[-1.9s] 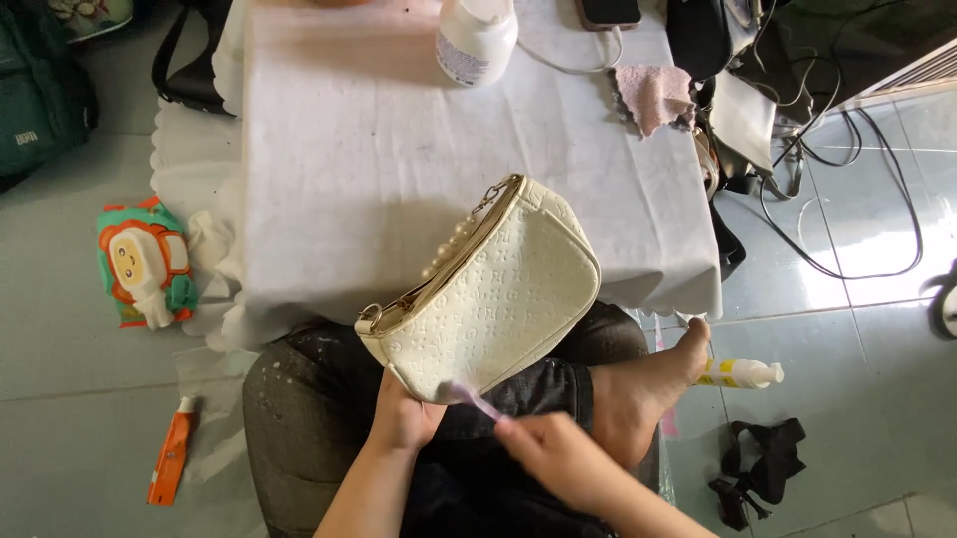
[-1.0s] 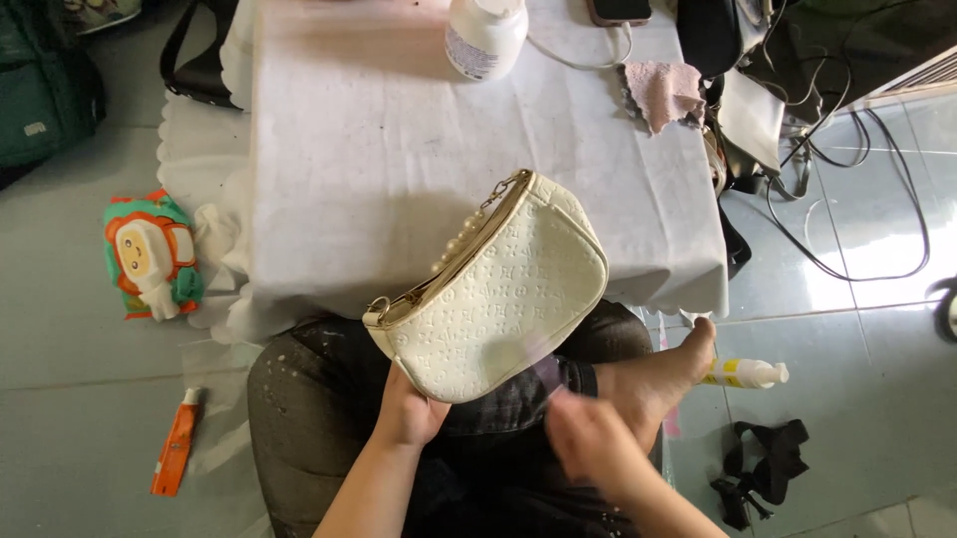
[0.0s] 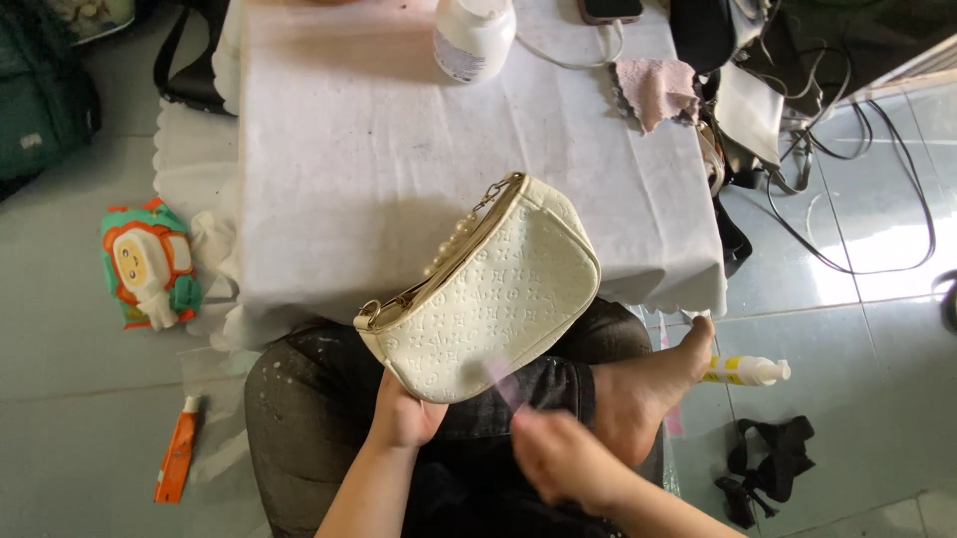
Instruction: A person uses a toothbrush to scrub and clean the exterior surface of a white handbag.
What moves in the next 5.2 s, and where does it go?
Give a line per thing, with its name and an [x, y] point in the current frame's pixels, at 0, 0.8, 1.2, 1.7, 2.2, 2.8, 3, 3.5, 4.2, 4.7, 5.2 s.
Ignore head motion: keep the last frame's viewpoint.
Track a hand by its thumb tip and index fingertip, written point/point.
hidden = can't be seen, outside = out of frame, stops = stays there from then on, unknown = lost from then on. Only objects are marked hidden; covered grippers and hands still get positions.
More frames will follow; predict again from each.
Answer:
white embossed handbag with pearl strap: hidden hidden hidden hidden [493, 301] [512, 320] [513, 322] [516, 317] [508, 322] [510, 323] [515, 319]
purple toothbrush: [520, 409] [535, 370] [496, 417] [471, 429] [489, 418] [620, 279] [598, 282] [547, 356] [572, 358] [528, 385] [519, 411]
right hand: [539, 395]/[547, 442] [530, 379]/[540, 438] [506, 408]/[516, 466] [497, 413]/[501, 473] [509, 400]/[522, 455] [645, 324]/[635, 296] [624, 339]/[602, 298] [592, 391]/[567, 353] [581, 425]/[558, 389] [560, 431]/[537, 391] [575, 443]/[541, 402]

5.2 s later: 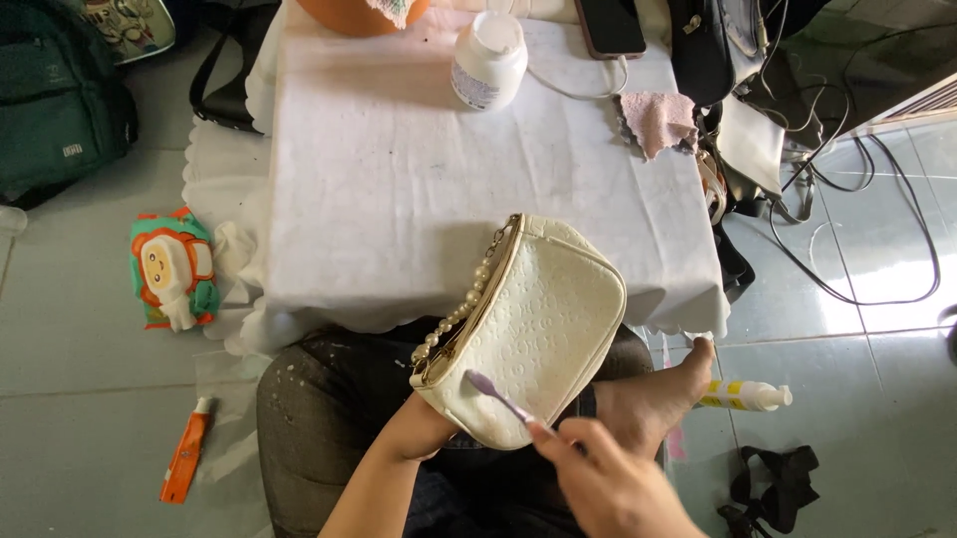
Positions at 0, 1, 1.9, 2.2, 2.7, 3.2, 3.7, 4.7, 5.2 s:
purple toothbrush: [525, 418] [545, 386] [537, 373] [564, 325] [568, 372] [568, 388] [542, 372] [544, 337] [579, 292]
right hand: [578, 453]/[546, 411] [570, 432]/[546, 399] [582, 402]/[560, 363] [622, 370]/[587, 322] [641, 397]/[599, 370] [597, 439]/[574, 397] [567, 436]/[540, 403] [605, 379]/[571, 331] [616, 350]/[592, 325]

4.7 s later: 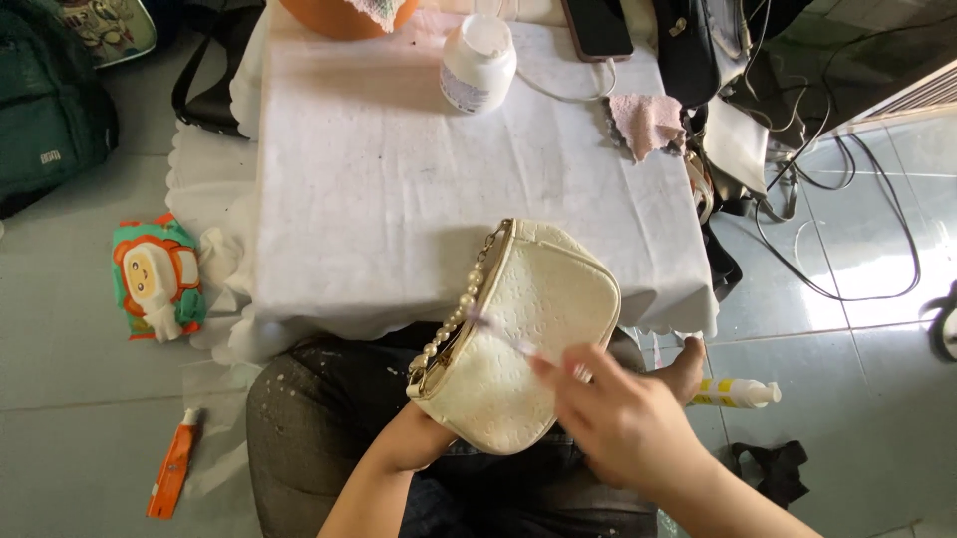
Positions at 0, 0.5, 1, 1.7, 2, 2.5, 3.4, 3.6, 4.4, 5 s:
white embossed handbag with pearl strap: [517, 336] [521, 340] [521, 339] [527, 337] [529, 333] [520, 327] [517, 330] [512, 330] [478, 387] [432, 322]
purple toothbrush: [528, 350] [563, 304] [567, 306] [548, 391] [556, 440] [573, 438] [567, 426] [594, 386] [598, 376] [600, 405]
left hand: [405, 373]/[447, 350] [403, 377]/[447, 355] [401, 374]/[447, 356] [404, 369]/[451, 352] [402, 369]/[451, 352] [397, 369]/[449, 353] [396, 371]/[451, 357] [391, 369]/[447, 355] [379, 358]/[439, 347] [292, 288]/[389, 255]
right hand: [589, 391]/[556, 344] [600, 362]/[576, 338] [606, 368]/[572, 349] [615, 407]/[588, 385] [612, 463]/[583, 422] [612, 464]/[597, 448] [604, 458]/[580, 427] [611, 452]/[597, 433] [611, 434]/[594, 406] [600, 439]/[597, 408]

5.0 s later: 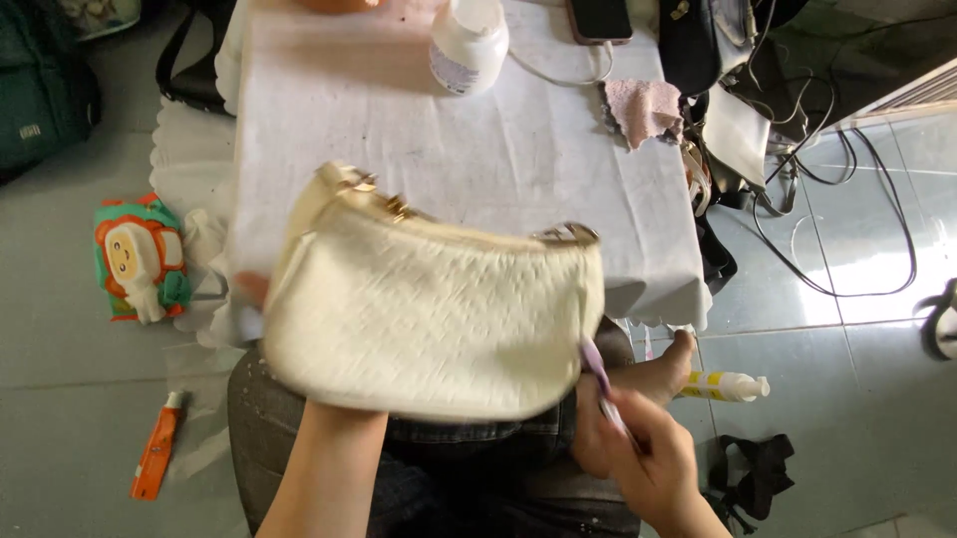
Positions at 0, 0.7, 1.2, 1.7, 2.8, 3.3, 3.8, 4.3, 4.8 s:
white embossed handbag with pearl strap: [434, 306] [476, 183] [477, 188] [482, 198] stops
purple toothbrush: [606, 393] [529, 338] [556, 316] [578, 311] [567, 310] [579, 292] [572, 287] [555, 299] [566, 312]
left hand: [291, 269]/[391, 237] [376, 145]/[421, 125] [401, 137]/[428, 149] [410, 145]/[421, 148] [408, 140]/[428, 155] [407, 137]/[434, 161] [405, 135]/[435, 167] stops
right hand: [604, 428]/[602, 397] [544, 375]/[538, 355] [552, 367]/[546, 348] [564, 374]/[561, 354] [564, 368]/[554, 338] [565, 353]/[558, 334] [561, 349]/[555, 343] [548, 353]/[539, 328] [573, 356]/[568, 350]

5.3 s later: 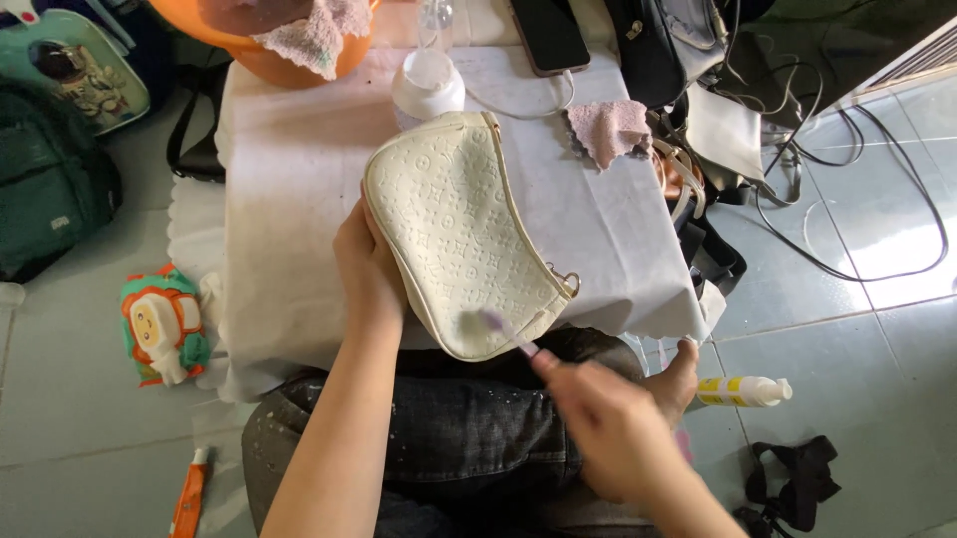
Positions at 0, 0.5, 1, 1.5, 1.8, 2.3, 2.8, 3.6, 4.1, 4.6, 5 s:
purple toothbrush: [531, 350] [509, 371] [573, 344] [516, 388] [533, 365] [553, 355] [547, 365] [522, 390] [540, 364] [526, 370] [536, 366]
right hand: [567, 380]/[554, 354] [550, 399]/[538, 373] [584, 401]/[577, 368] [546, 433]/[530, 395] [557, 411]/[543, 382] [559, 416]/[546, 395] [556, 426]/[547, 421] [540, 452]/[518, 424] [560, 418]/[549, 381] [547, 418]/[534, 393] [548, 424]/[539, 407]

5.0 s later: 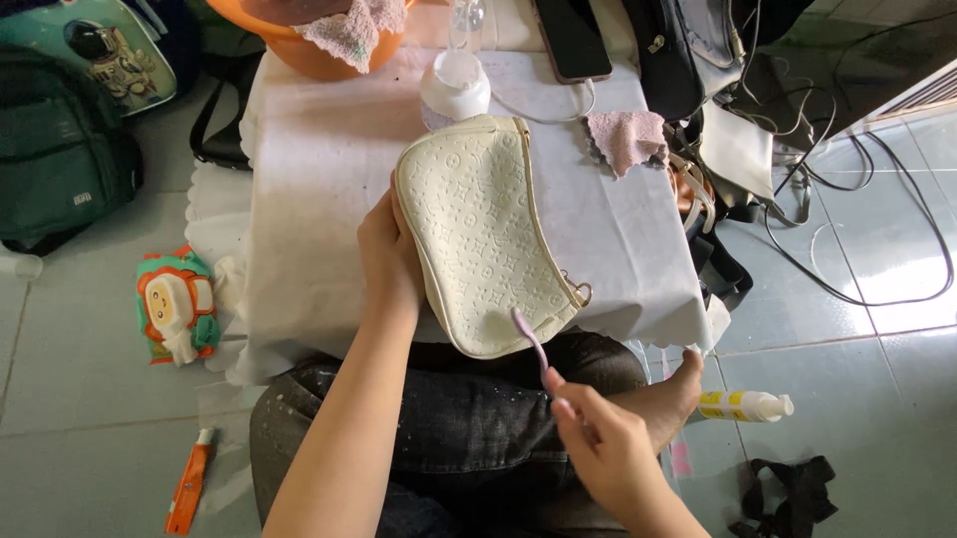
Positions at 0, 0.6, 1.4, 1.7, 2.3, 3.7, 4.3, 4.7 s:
white embossed handbag with pearl strap: [480, 239] [478, 239] [483, 241] [483, 242] [484, 272] stops
purple toothbrush: [544, 365] [499, 410] [519, 384] [556, 354] [567, 263] [568, 309] [579, 250] [552, 264]
left hand: [400, 181]/[433, 218] [401, 183]/[435, 214] [408, 187]/[439, 215] [412, 182]/[442, 211] [436, 177]/[458, 229] [434, 174]/[451, 238] stops
right hand: [554, 423]/[545, 406] [537, 440]/[532, 433] [555, 407]/[551, 403] [588, 395]/[575, 374] [620, 292]/[587, 296] [612, 294]/[605, 309] [610, 277]/[594, 287] [602, 282]/[588, 287]

